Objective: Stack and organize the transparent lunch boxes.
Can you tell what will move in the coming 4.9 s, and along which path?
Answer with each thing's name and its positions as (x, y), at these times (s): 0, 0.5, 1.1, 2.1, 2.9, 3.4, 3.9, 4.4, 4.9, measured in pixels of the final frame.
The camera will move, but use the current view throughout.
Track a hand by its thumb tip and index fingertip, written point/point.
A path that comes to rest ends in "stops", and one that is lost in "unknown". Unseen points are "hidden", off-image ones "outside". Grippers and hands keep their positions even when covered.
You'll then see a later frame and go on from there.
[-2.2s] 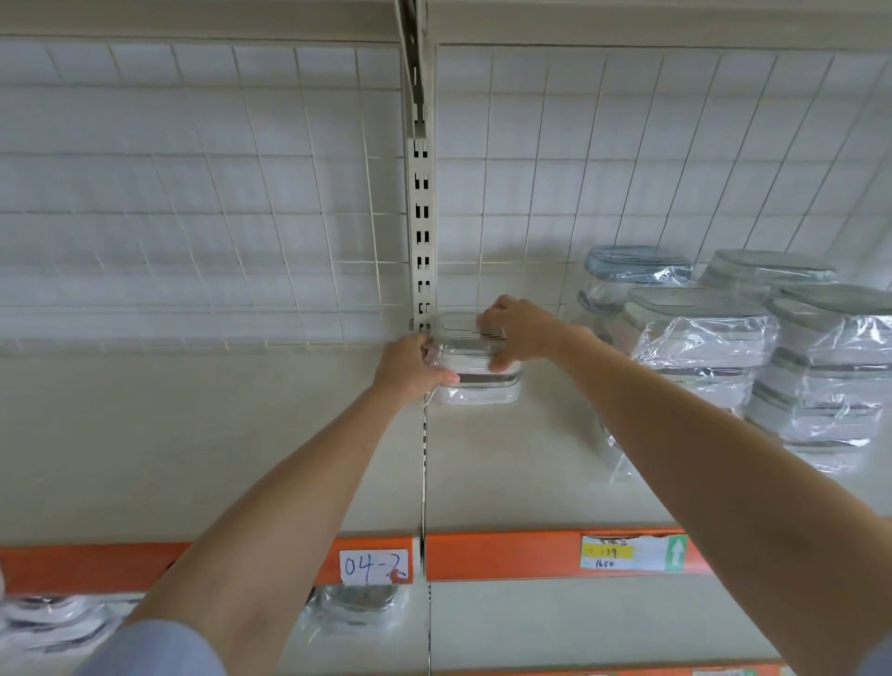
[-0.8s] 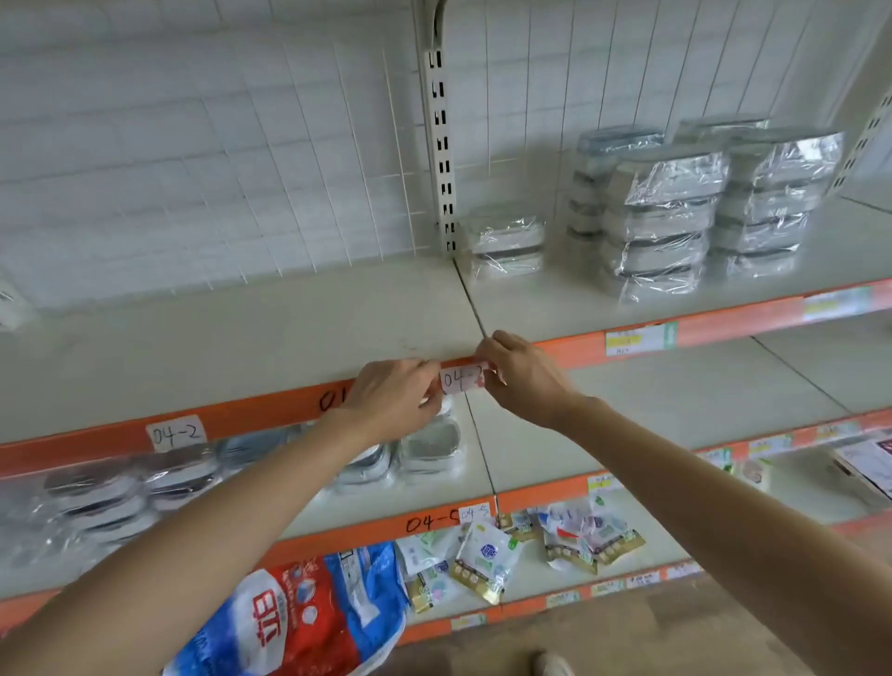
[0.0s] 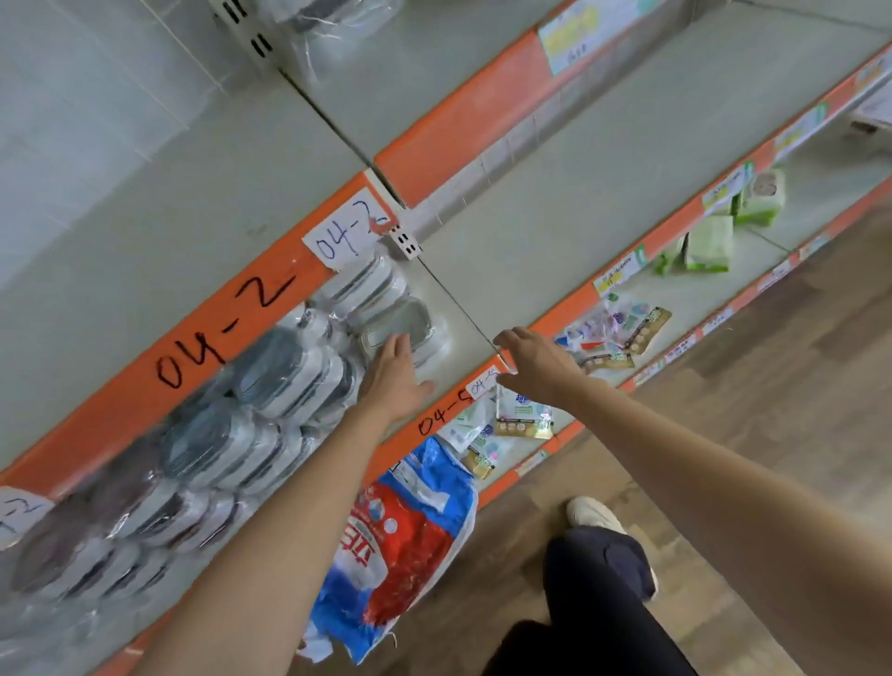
transparent lunch box: (400, 329) (414, 328) (412, 389) (440, 404) (273, 171) (264, 177) (261, 138) (259, 133) (223, 114)
transparent lunch box: (425, 348) (413, 345) (398, 341) (500, 337) (534, 59) outside outside outside outside
left hand: (434, 379)/(401, 327) (429, 359)/(398, 298) (415, 421)/(408, 349) (439, 447)/(444, 358) (332, 237)/(211, 74) (297, 222)/(226, 123) (304, 175)/(195, 117) (295, 170)/(196, 112) (261, 144)/(161, 96)
right hand: (496, 370)/(494, 330) (481, 345)/(472, 314) (432, 342)/(396, 320) (528, 364)/(523, 308) (599, 144)/outside (405, 48)/outside outside outside outside

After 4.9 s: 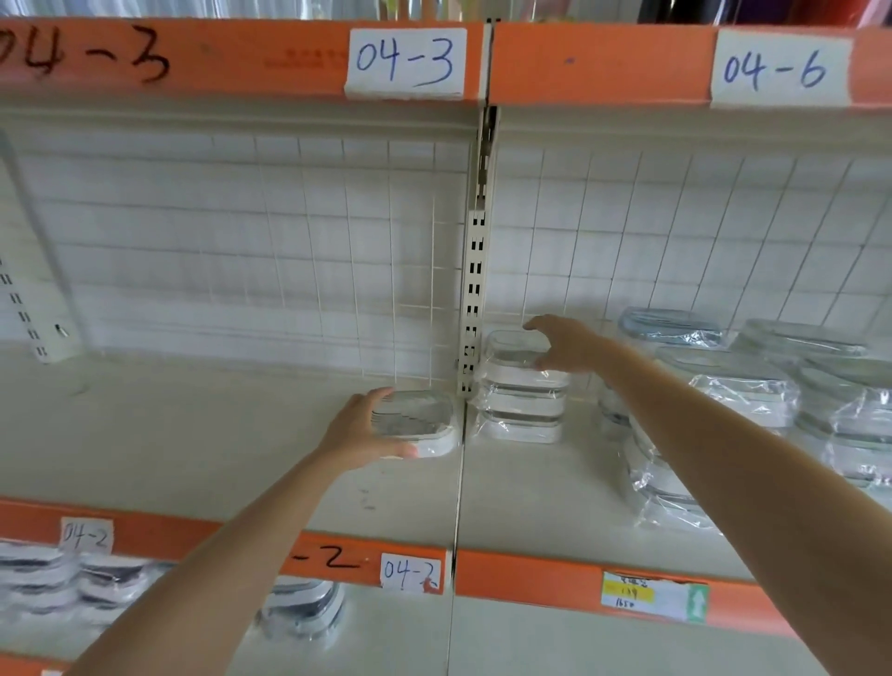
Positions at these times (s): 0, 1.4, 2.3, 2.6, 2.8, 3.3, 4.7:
transparent lunch box: (414, 422) (520, 335) (530, 332) stops
left hand: (417, 454)/(396, 387) (467, 433)/(466, 403) (376, 531)/(374, 520) (245, 648)/(262, 607) outside/(241, 669) outside/(344, 635) (414, 553)/(403, 491)
right hand: (530, 364)/(524, 321) (532, 340)/(515, 305) (446, 503)/(440, 471) (346, 602)/(347, 559) outside/(311, 657) outside/(407, 665) (410, 550)/(426, 505)

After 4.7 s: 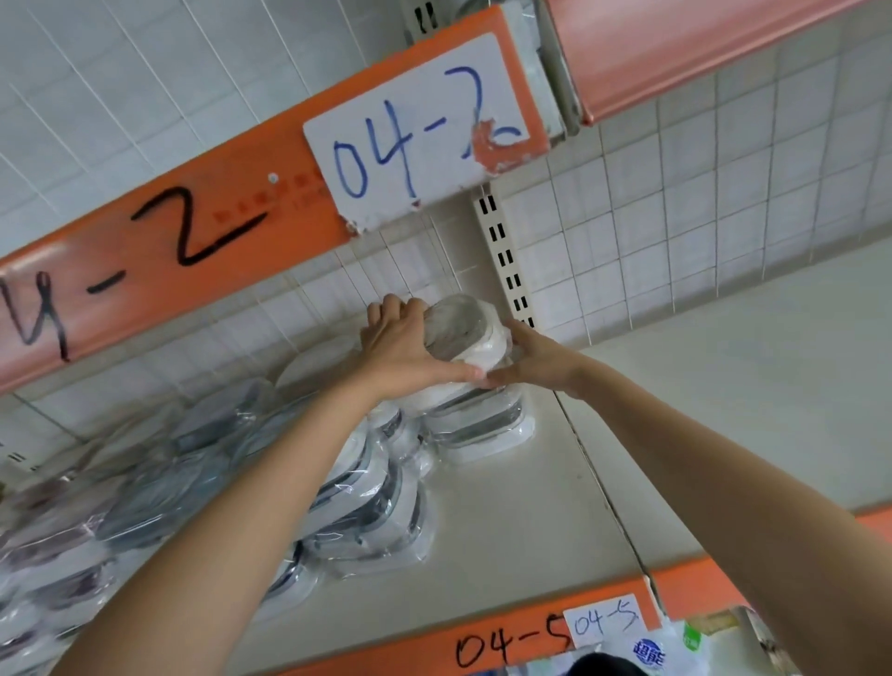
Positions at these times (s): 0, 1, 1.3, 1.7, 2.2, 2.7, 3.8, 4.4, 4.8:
transparent lunch box: (457, 339) (518, 530) (488, 660) hidden hidden outside outside outside outside
transparent lunch box: (460, 390) (514, 375) (628, 492) hidden hidden outside outside stops
left hand: (483, 373)/(431, 312) (544, 601)/(506, 478) outside/(501, 560) unknown
right hand: (480, 385)/(476, 327) (510, 419)/(537, 333) (619, 548)/(666, 433) unknown

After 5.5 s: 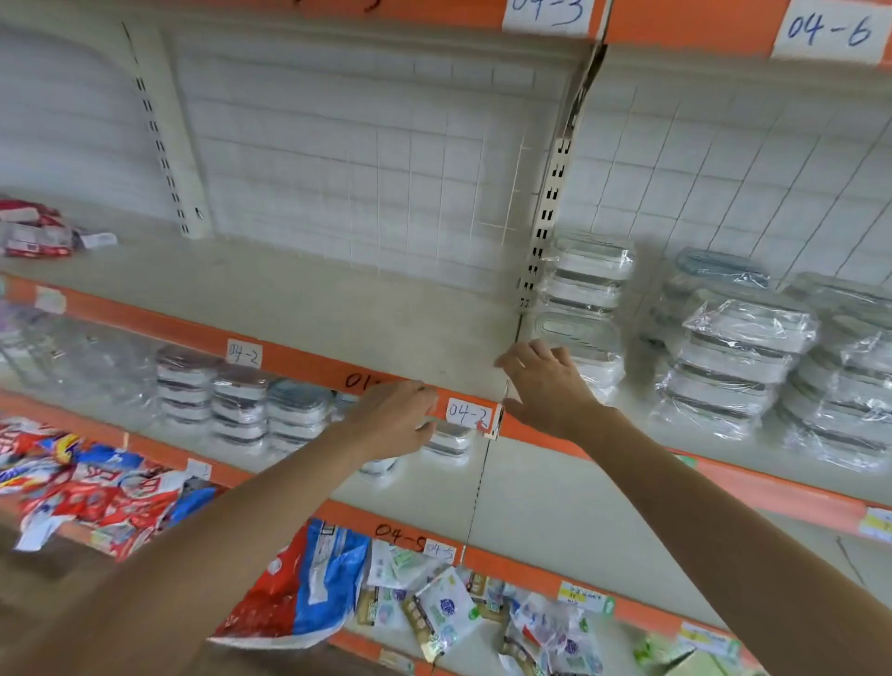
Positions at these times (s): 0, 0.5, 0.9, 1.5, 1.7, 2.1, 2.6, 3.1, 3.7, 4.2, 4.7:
transparent lunch box: (596, 392) (596, 392) (574, 378) stops
transparent lunch box: (449, 436) (449, 436) (449, 436) (449, 436) (449, 436) (449, 436) (449, 436) (443, 427) (463, 477) (523, 519) (497, 531)
transparent lunch box: (446, 452) (446, 452) (446, 452) (446, 452) (446, 452) (446, 452) (446, 452) (446, 452) (458, 505) (496, 528) (447, 523)
left hand: (434, 412)/(431, 404) (507, 376)/(501, 356) (555, 383)/(535, 321) (522, 363)/(521, 352) (472, 375)/(472, 365) (382, 486)/(387, 462) (403, 489)/(404, 466) (431, 460)/(426, 446) (450, 503)/(456, 442) (487, 548)/(494, 488) (438, 546)/(436, 495)
right hand: (498, 394)/(490, 353) (568, 363)/(573, 311) (569, 351)/(582, 299) (551, 353)/(551, 303) (497, 375)/(486, 339) (419, 495)/(413, 462) (437, 490)/(444, 456) (439, 438)/(459, 405) (451, 501)/(477, 458) (506, 543)/(543, 512) (480, 560)/(523, 523)

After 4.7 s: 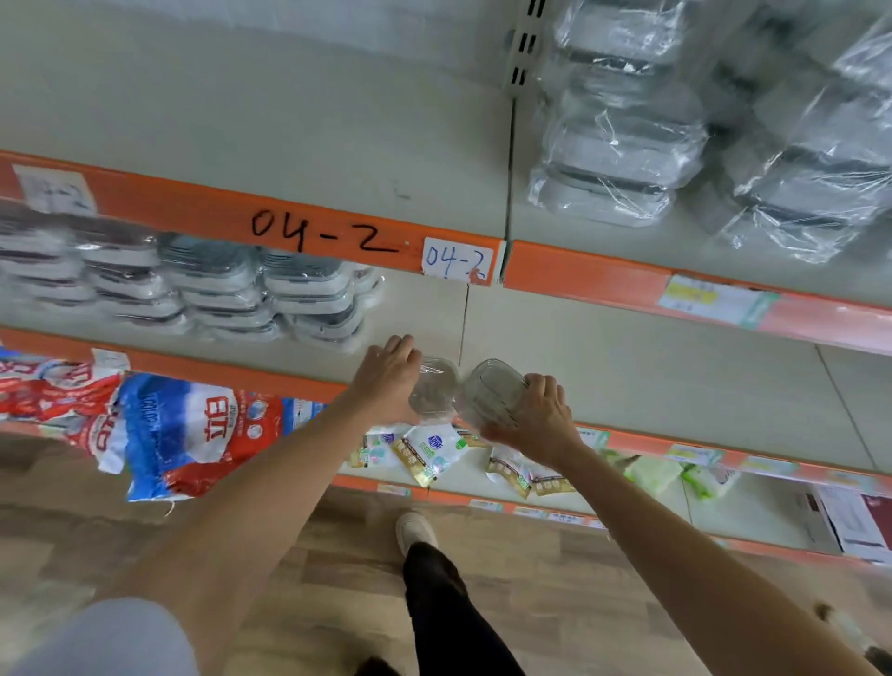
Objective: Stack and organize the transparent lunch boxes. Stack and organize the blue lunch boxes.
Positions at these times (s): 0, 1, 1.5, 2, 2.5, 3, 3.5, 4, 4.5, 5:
transparent lunch box: (492, 394) (553, 89) (639, 56) (641, 103) stops
transparent lunch box: (431, 389) (335, 177) outside outside (663, 17) (663, 26) (660, 24) (672, 18) stops
left hand: (424, 417)/(415, 361) (368, 238)/(319, 108) (532, 23)/outside (713, 9)/outside (642, 78)/outside (631, 82)/outside (586, 80)/(555, 47) (346, 152)/(341, 149) (197, 355)/(202, 321) (249, 370)/(242, 335)
right hand: (476, 429)/(521, 381) (516, 180)/(614, 34) (619, 115)/(622, 0) (749, 16)/outside (675, 25)/outside (679, 32)/outside (646, 33)/outside (426, 99)/(422, 44) (259, 359)/(266, 313) (286, 366)/(292, 313)

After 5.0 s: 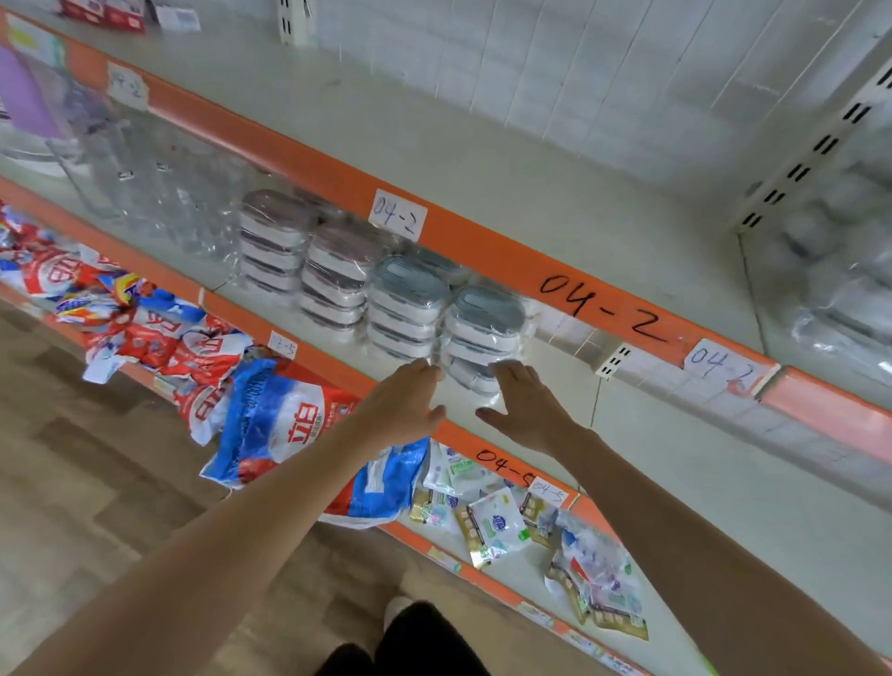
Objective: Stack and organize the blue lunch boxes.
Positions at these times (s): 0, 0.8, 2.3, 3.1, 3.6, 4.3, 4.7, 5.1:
blue-lidded lunch box: (488, 315) (524, 341) (406, 356) (593, 210) (604, 187) (618, 204) (679, 212) (683, 208)
blue-lidded lunch box: (481, 348) (477, 335) (338, 267) (487, 172) (523, 123) (632, 170) (693, 179) (694, 173)
left hand: (447, 398)/(443, 365) (466, 353)/(469, 338) (356, 313)/(314, 242) (507, 206)/(495, 146) (510, 151)/(519, 69) (608, 192)/(624, 118) (669, 206)/(679, 135) (663, 202)/(675, 131)
right hand: (476, 405)/(489, 359) (512, 366)/(551, 324) (416, 402)/(425, 308) (588, 242)/(617, 178) (595, 212)/(641, 150) (648, 180)/(661, 145) (723, 191)/(726, 173) (733, 180)/(727, 179)

